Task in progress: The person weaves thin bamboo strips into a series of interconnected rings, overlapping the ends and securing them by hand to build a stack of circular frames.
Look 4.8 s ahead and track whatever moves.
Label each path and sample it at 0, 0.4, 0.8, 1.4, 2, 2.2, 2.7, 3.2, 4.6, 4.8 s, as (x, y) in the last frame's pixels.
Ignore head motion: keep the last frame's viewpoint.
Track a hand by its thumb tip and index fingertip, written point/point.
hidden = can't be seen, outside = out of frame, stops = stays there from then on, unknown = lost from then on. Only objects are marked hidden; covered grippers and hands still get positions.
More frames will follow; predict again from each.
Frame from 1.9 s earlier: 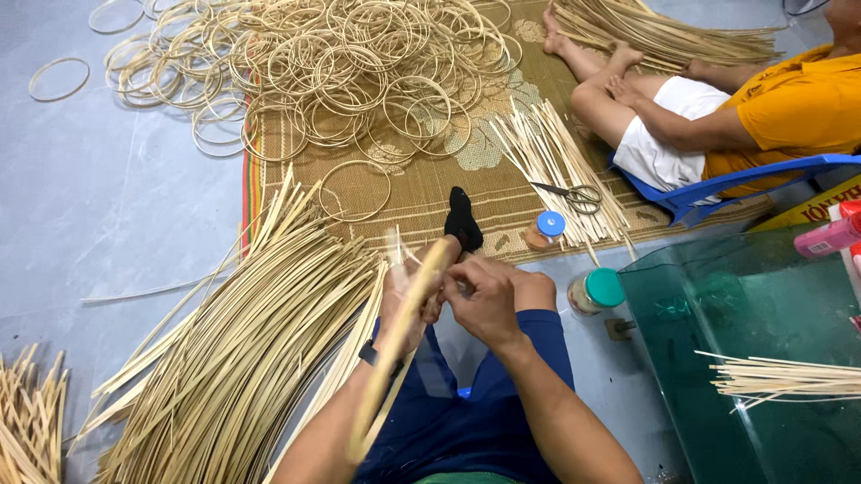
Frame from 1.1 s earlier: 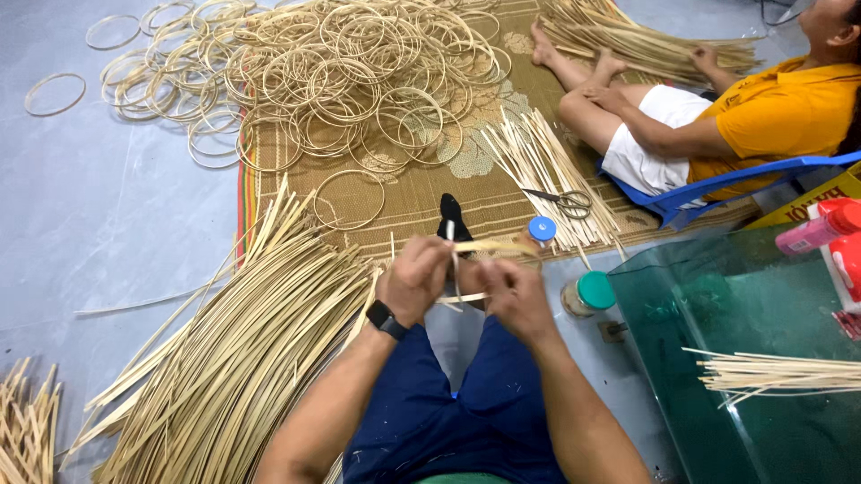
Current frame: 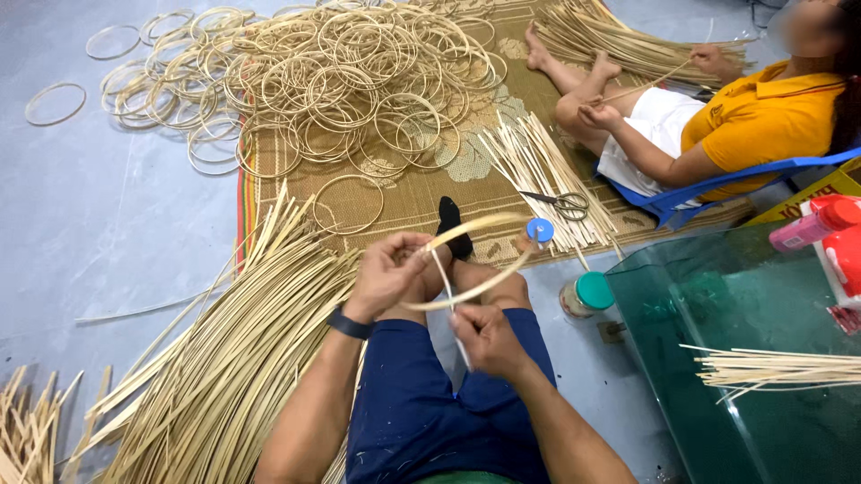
bamboo strip ring: (465, 262) (506, 295) (455, 282) (489, 362) (461, 292) (447, 229) (438, 237) (388, 86) hidden hidden
thin bamboo binding strip: (449, 298) (483, 191) (466, 265) (531, 268) (546, 237) (569, 187) (562, 201) (461, 212) (475, 315) (475, 315)
left hand: (427, 254)/(431, 241) (460, 282)/(454, 282) (411, 248)/(413, 244) (431, 238)/(448, 280) (385, 223)/(403, 246) (342, 208)/(361, 224) (347, 203)/(357, 226) (324, 338)/(332, 337) (362, 374)/(353, 365) (359, 373)/(349, 364)
right hand: (454, 315)/(466, 333) (483, 191)/(480, 200) (476, 274)/(477, 268) (438, 301)/(467, 285) (497, 222)/(507, 226) (552, 209)/(520, 217) (537, 207)/(506, 221) (466, 214)/(453, 215) (487, 327)/(481, 334) (493, 333)/(484, 339)

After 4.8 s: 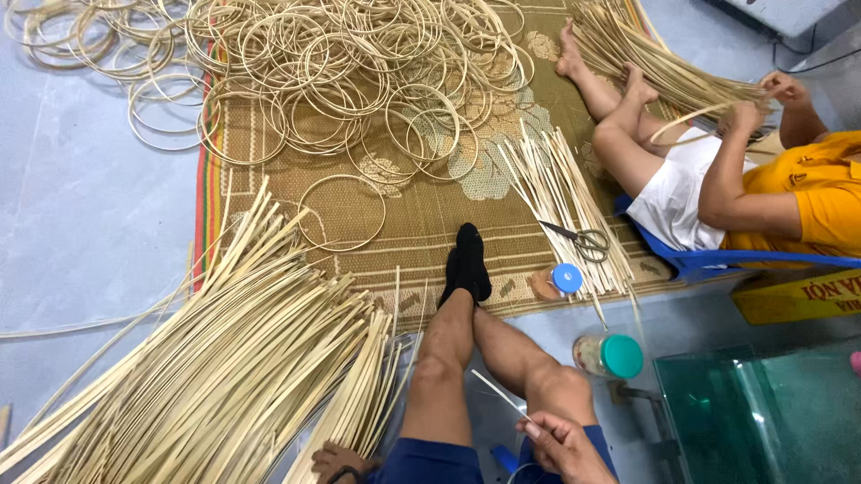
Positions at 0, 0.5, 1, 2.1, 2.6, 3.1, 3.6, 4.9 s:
bamboo strip ring: hidden hidden (364, 422) (591, 415) (546, 479) (533, 456) (528, 448) (550, 366)
thin bamboo binding strip: (509, 401) (514, 403) (524, 396) (802, 342) (735, 317) (541, 450) (556, 432) (567, 426)
left hand: (353, 445)/(339, 431) (339, 442)/(331, 430) (339, 465)/(321, 446) outside (284, 343)/(302, 325) (532, 404)/(520, 413) (530, 422)/(527, 423) (513, 406)/(519, 407)
right hand: (533, 430)/(519, 433) (534, 430)/(521, 433) (546, 426)/(529, 431) (772, 347)/(826, 348) (710, 333)/(734, 315) (579, 432)/(556, 437) (580, 439)/(581, 406) (588, 427)/(585, 425)

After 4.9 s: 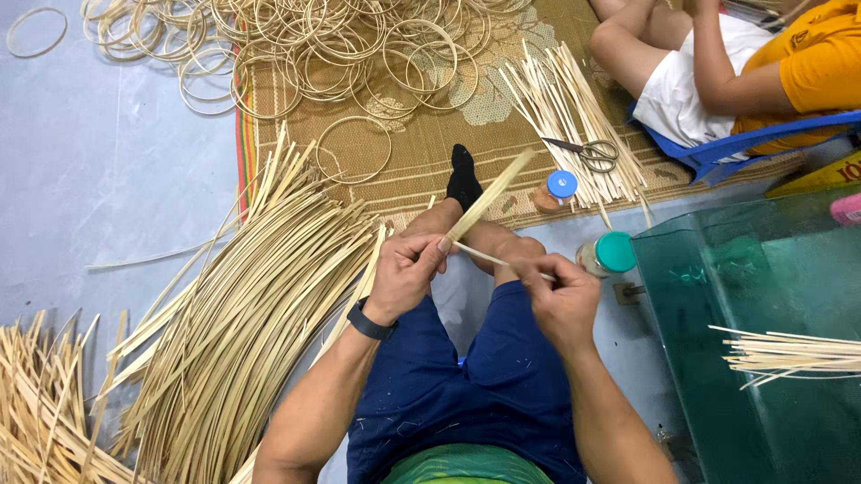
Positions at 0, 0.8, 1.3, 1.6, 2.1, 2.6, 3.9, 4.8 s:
bamboo strip ring: (478, 208) (460, 230) (553, 289) (438, 225) (488, 249) (448, 233) (490, 242) (464, 376)
thin bamboo binding strip: (500, 262) (471, 222) (481, 279) (416, 235) (508, 317) (422, 250) (538, 251) (427, 235)
left hand: (445, 241)/(456, 247) (473, 266)/(481, 265) (504, 335)/(511, 341) (449, 268)/(457, 265) (466, 307)/(476, 307) (448, 289)/(464, 278) (450, 282)/(448, 263) (430, 298)/(437, 292)
right hand: (522, 265)/(524, 267) (472, 253)/(467, 245) (472, 269)/(468, 282) (455, 291)/(462, 278) (509, 255)/(493, 252) (466, 300)/(469, 275) (478, 255)/(467, 255) (436, 258)/(440, 250)

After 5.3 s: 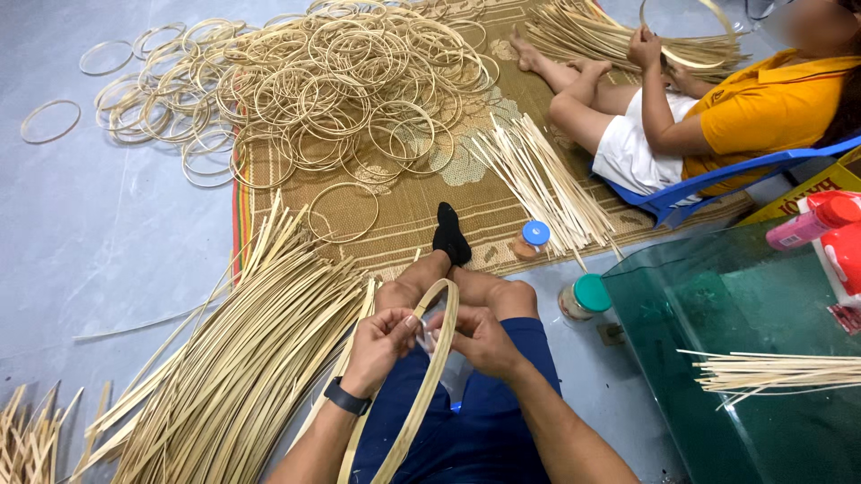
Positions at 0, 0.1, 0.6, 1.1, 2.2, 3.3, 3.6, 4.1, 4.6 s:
bamboo strip ring: (401, 390) (401, 390) (402, 382) (398, 396) (475, 305) (547, 373) (483, 376) (492, 402) (487, 403)
thin bamboo binding strip: (426, 339) (429, 363) (434, 326) (388, 305) (469, 331) (507, 206) (470, 343) (490, 311) (519, 303)
left hand: (414, 319)/(419, 324) (414, 320)/(421, 322) (422, 324)/(431, 323) (422, 324)/(426, 341) (441, 297)/(443, 291) (462, 315)/(461, 317) (440, 308)/(444, 311) (446, 294)/(461, 322) (437, 295)/(449, 335)
right hand: (435, 336)/(427, 332) (438, 344)/(423, 334) (438, 330)/(433, 324) (436, 330)/(442, 328) (469, 301)/(456, 320) (502, 224)/(496, 226) (462, 367)/(471, 364) (446, 347)/(475, 323) (445, 338)/(458, 333)

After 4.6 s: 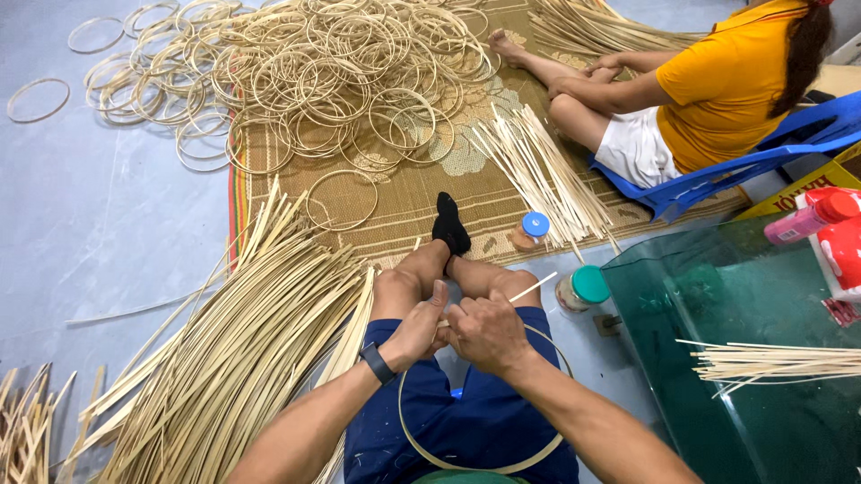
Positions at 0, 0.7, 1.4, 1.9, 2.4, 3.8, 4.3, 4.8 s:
bamboo strip ring: (484, 394) (488, 394) (484, 388) (479, 383) (464, 330) (451, 313) (445, 256) (433, 252)
thin bamboo binding strip: (518, 296) (518, 315) (529, 320) (537, 329) (538, 334) (502, 256) (522, 247) (518, 254)
left hand: (436, 286)/(447, 327) (438, 313)/(433, 343) (427, 321)/(428, 350) (411, 322)/(408, 352) (363, 281)/(375, 301) (409, 238)/(397, 263) (375, 216)/(373, 238) (351, 192)/(358, 207)
right hand: (444, 330)/(457, 324) (460, 325)/(500, 331) (489, 318)/(518, 327) (501, 311)/(527, 331) (564, 268)/(532, 280) (486, 232)/(511, 254) (519, 217)/(513, 245) (525, 245)/(516, 260)

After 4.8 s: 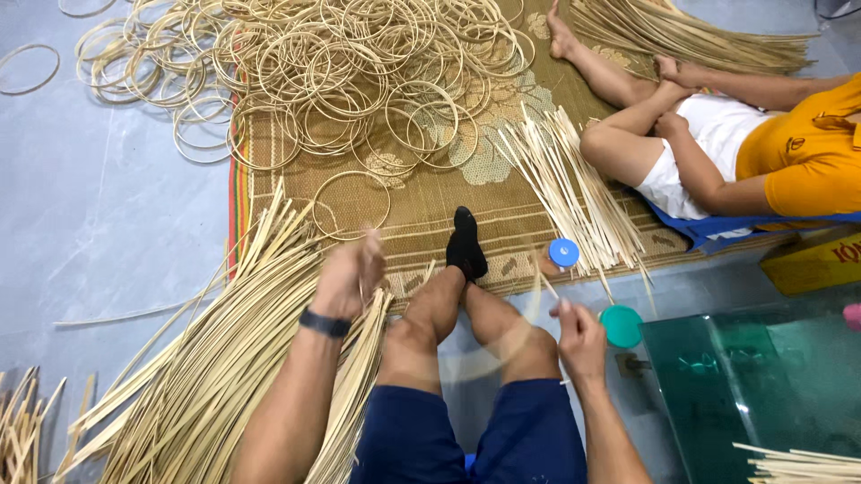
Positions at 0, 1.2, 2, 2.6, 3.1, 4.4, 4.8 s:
bamboo strip ring: hidden (372, 279) (583, 412) outside (471, 453) (505, 346) (477, 322)
thin bamboo binding strip: (556, 307) (545, 345) (813, 441) (634, 425) outside (553, 410) (498, 384)
left hand: (364, 225)/(371, 244) (329, 308)/(337, 302) (259, 406)/(260, 409) (345, 377)/(360, 394) (502, 410)/(480, 378) (470, 373)/(473, 382) (449, 369)/(456, 369)
right hand: (566, 299)/(551, 311) (544, 347)/(547, 344) outside (598, 404)/(596, 393) (527, 436)/(490, 436) (554, 422)/(544, 404) (520, 404)/(521, 399)

